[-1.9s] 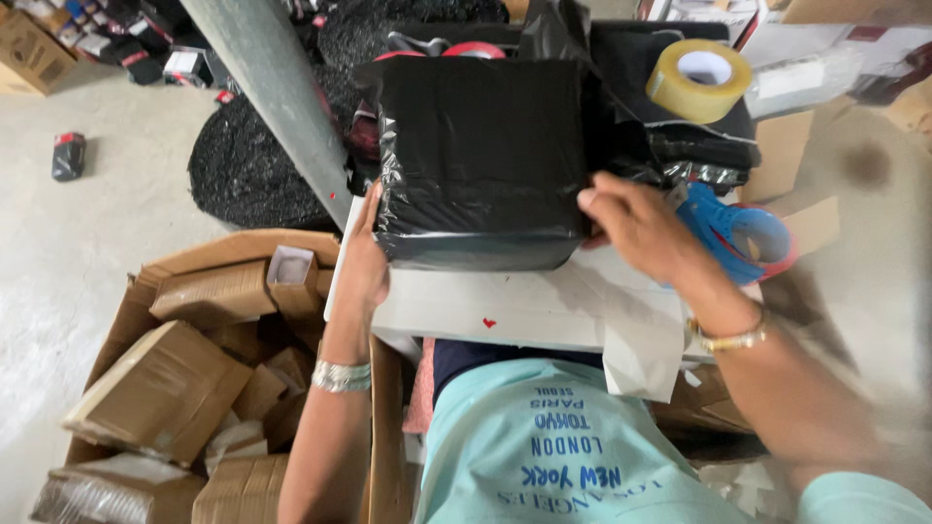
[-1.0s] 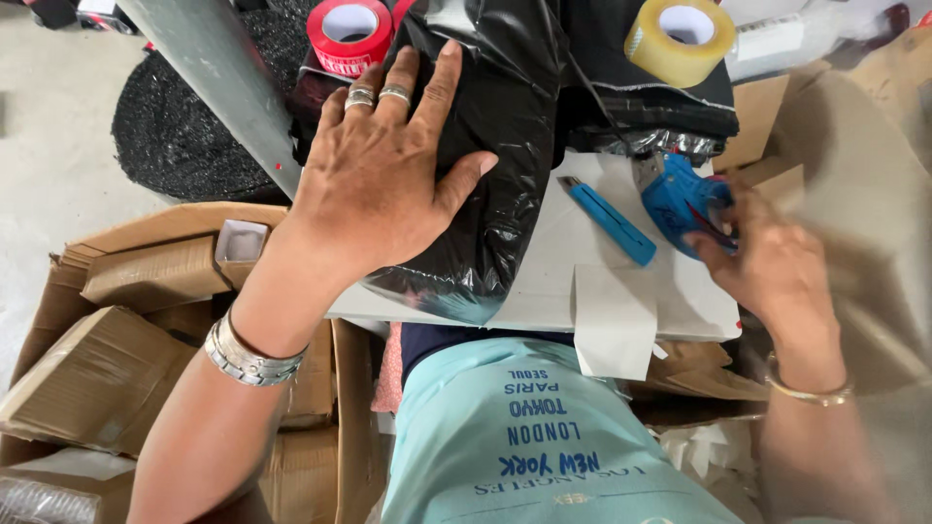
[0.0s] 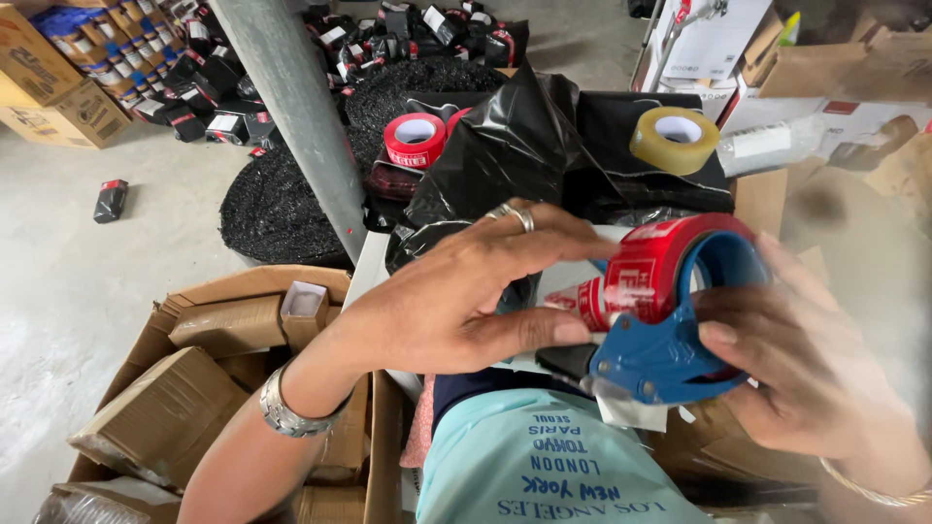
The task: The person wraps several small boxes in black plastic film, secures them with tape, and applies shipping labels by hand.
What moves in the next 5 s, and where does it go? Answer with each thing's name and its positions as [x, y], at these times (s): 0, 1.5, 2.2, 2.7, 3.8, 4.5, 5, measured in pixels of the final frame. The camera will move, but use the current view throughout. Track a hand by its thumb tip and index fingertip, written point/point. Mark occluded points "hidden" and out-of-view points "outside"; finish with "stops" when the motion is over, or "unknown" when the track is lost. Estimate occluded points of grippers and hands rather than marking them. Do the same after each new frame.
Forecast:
black plastic-wrapped parcel: [488, 175] [478, 221] [407, 212] [426, 253] [422, 199] stops
blue tape dispenser with red tape: [673, 313] [597, 297] [559, 344] [551, 319] [539, 203] [541, 267] [669, 248]
left hand: [577, 335]/[609, 260] [378, 203]/[375, 194] [335, 216]/[319, 189] [316, 276]/[347, 264] [462, 292]/[423, 246] [468, 303]/[477, 256] [440, 308]/[374, 253]
right hand: [732, 366]/[711, 320] [638, 289]/[617, 267] [583, 356]/[566, 333] [573, 329]/[560, 312] [561, 227]/[526, 185] [537, 298]/[526, 276] [677, 297]/[675, 239]

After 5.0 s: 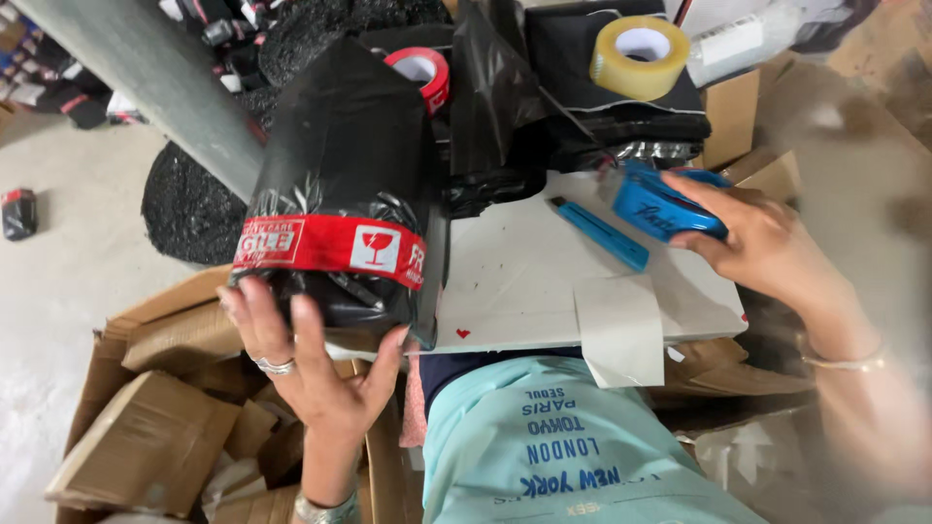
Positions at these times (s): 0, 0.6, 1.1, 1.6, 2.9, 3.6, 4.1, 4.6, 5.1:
black plastic-wrapped parcel: [349, 196] [340, 215] [459, 234] [475, 226] [467, 291] stops
blue tape dispenser with red tape: [667, 201] [699, 226] stops
white shipping label: [620, 329] [620, 329] [620, 329] [620, 329] [456, 201] [405, 214] [417, 206] [428, 194] [447, 226]
left hand: [402, 325]/[296, 291] [434, 345]/[283, 329] [359, 285]/[364, 252] [467, 235]/[394, 151] [443, 270]/[400, 199] [441, 264]/[346, 192] [454, 274]/[378, 197] [445, 276]/[368, 195] [444, 286]/[364, 190]
right hand: [679, 248]/[671, 181] [434, 169]/[429, 120] [519, 248]/[536, 154] [684, 370]/[672, 358] [506, 244]/[497, 225] [457, 299]/[460, 291] [480, 279]/[474, 267] [473, 279]/[470, 264] [490, 261]/[490, 257]

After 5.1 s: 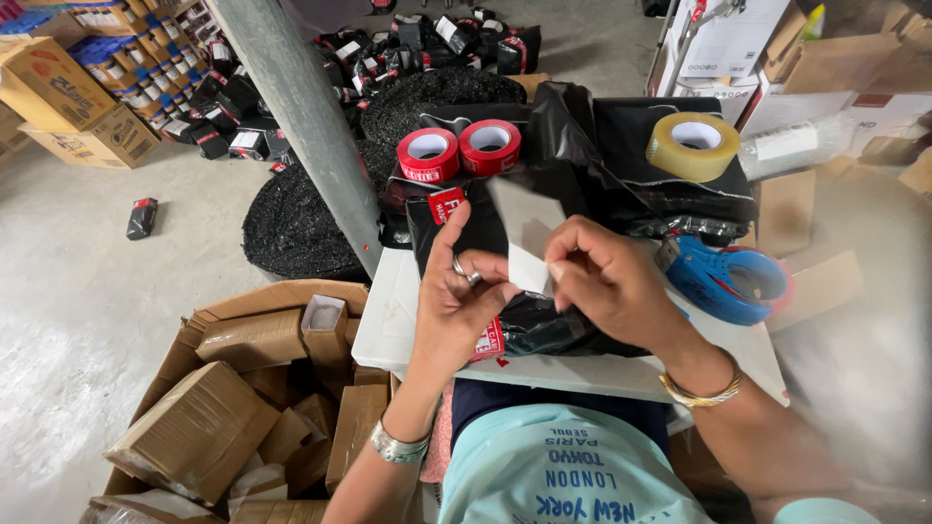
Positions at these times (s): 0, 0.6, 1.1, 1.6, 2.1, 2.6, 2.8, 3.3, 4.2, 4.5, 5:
black plastic-wrapped parcel: [521, 269] [521, 269] [521, 269] [521, 269] [521, 269] [521, 269] [521, 269] [580, 246] [535, 247] [522, 263] [509, 254]
white shipping label: [527, 233] [465, 209] [493, 233] [503, 226] [510, 243] [508, 255] [515, 256] [517, 248] [492, 254] [493, 251] [526, 237]
white label backing paper: hidden hidden hidden [512, 240] [534, 241] [520, 287] [523, 299] [677, 235] [827, 266] hidden hidden
left hand: [510, 289]/[462, 203] [491, 289]/[450, 203] [495, 301]/[484, 230] [486, 254]/[488, 243] [458, 242]/[475, 219] [476, 240]/[481, 229] [477, 243]/[488, 231] [545, 299]/[550, 247] [549, 263]/[555, 200] [490, 254]/[503, 198] [477, 342]/[419, 292]
right hand: [552, 272]/[553, 269] [520, 280]/[516, 238] [530, 259]/[537, 258] [560, 266]/[567, 268] [604, 232]/[606, 228] [564, 267]/[566, 259] [581, 266]/[578, 261] [680, 250]/[669, 208] [825, 261]/[855, 239] [516, 308]/[504, 242] [608, 277]/[592, 283]

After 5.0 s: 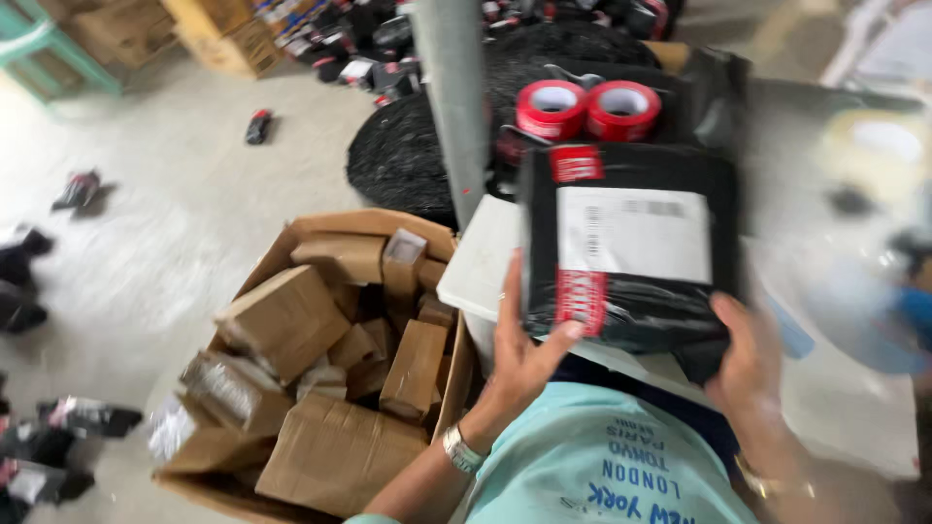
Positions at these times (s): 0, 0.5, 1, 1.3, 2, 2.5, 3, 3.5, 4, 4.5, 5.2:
black plastic-wrapped parcel: [629, 247] outside hidden hidden hidden hidden hidden hidden hidden hidden hidden
open cardboard box with bubble-wrapped item: [344, 454] [344, 454] [344, 454] [344, 454] [358, 491] [244, 398] [574, 138] [700, 211] [703, 220] [664, 236] [688, 228]
left hand: [569, 329]/[517, 266] [414, 453]/[221, 319] [196, 407]/[129, 340] [254, 342]/[233, 315] [320, 425]/[298, 442] [282, 385]/[254, 397] [617, 253]/[558, 206] [699, 253]/[705, 153] [675, 301]/[716, 213] [727, 343]/[763, 305] [744, 273]/[711, 221]
right hand: [721, 297]/[697, 299] [372, 405]/[283, 311] [187, 392]/[129, 349] [247, 359]/[219, 344] [365, 393]/[351, 375] [384, 357]/[354, 311] [601, 323]/[663, 168] [703, 347]/[743, 268] [808, 289]/[828, 244] [765, 310]/[801, 260] [701, 344]/[737, 286]

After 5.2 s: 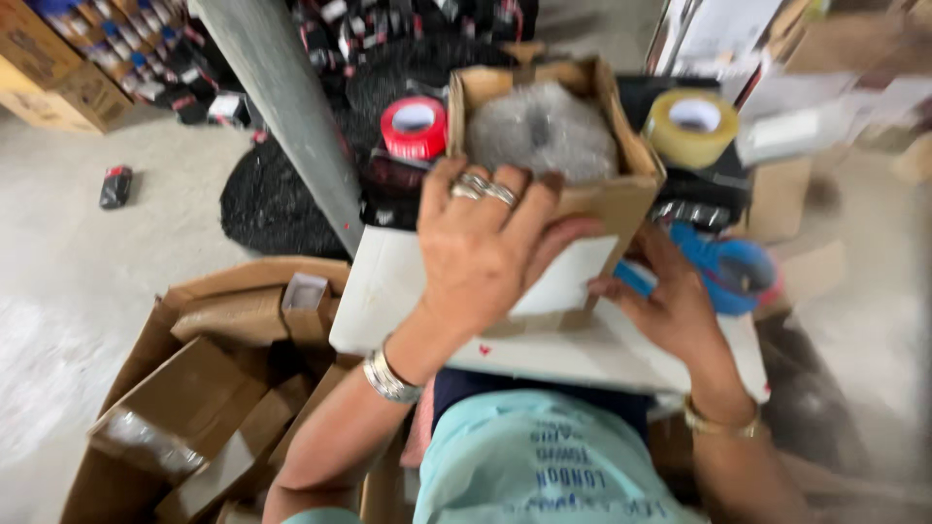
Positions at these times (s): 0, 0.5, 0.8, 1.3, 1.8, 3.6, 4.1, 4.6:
open cardboard box with bubble-wrapped item: [550, 182] [557, 180] [559, 186] [575, 162] [564, 178] stops
white shipping label: [565, 277] [583, 273] [576, 280] [684, 367] [737, 396] [767, 409] stops
black plastic bag: hidden hidden hidden hidden hidden [712, 35] outside outside
left hand: [593, 218]/[551, 174] [611, 207]/[568, 169] [594, 193]/[563, 162] [580, 186]/[570, 166] [549, 246]/[531, 185] [585, 214]/[591, 183] outside outside
right hand: [590, 291]/[611, 227] [611, 297]/[624, 259] [588, 282]/[596, 277] [712, 378]/[705, 369] [756, 383]/[774, 366] outside outside outside

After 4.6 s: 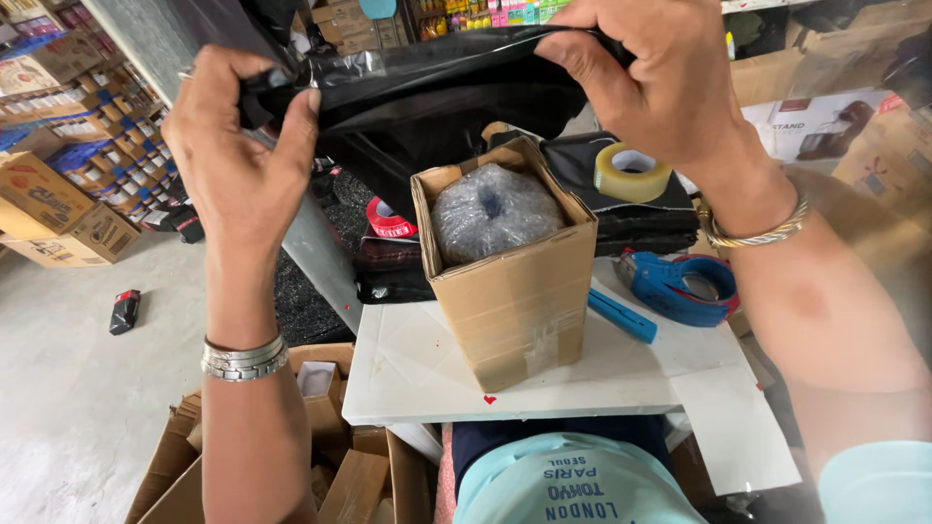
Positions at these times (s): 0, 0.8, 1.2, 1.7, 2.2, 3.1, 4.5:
open cardboard box with bubble-wrapped item: [507, 262] [507, 262] [507, 262] [507, 262] [507, 262] [513, 293] [474, 298]
black plastic bag: [437, 95] [438, 136] [477, 159] [491, 207] [482, 211] [497, 248] [457, 237]
left hand: [303, 97]/[269, 92] [332, 154]/[335, 140] [404, 211]/[381, 237] [444, 333]/[420, 333] [451, 372]/[448, 362] [431, 320]/[448, 293] [481, 320]/[503, 307]
right hand: [566, 46]/[572, 41] [545, 105]/[538, 101] [567, 171]/[573, 156] [625, 273]/[625, 269] [600, 313]/[597, 308] [581, 277]/[561, 269] [509, 304]/[492, 191]

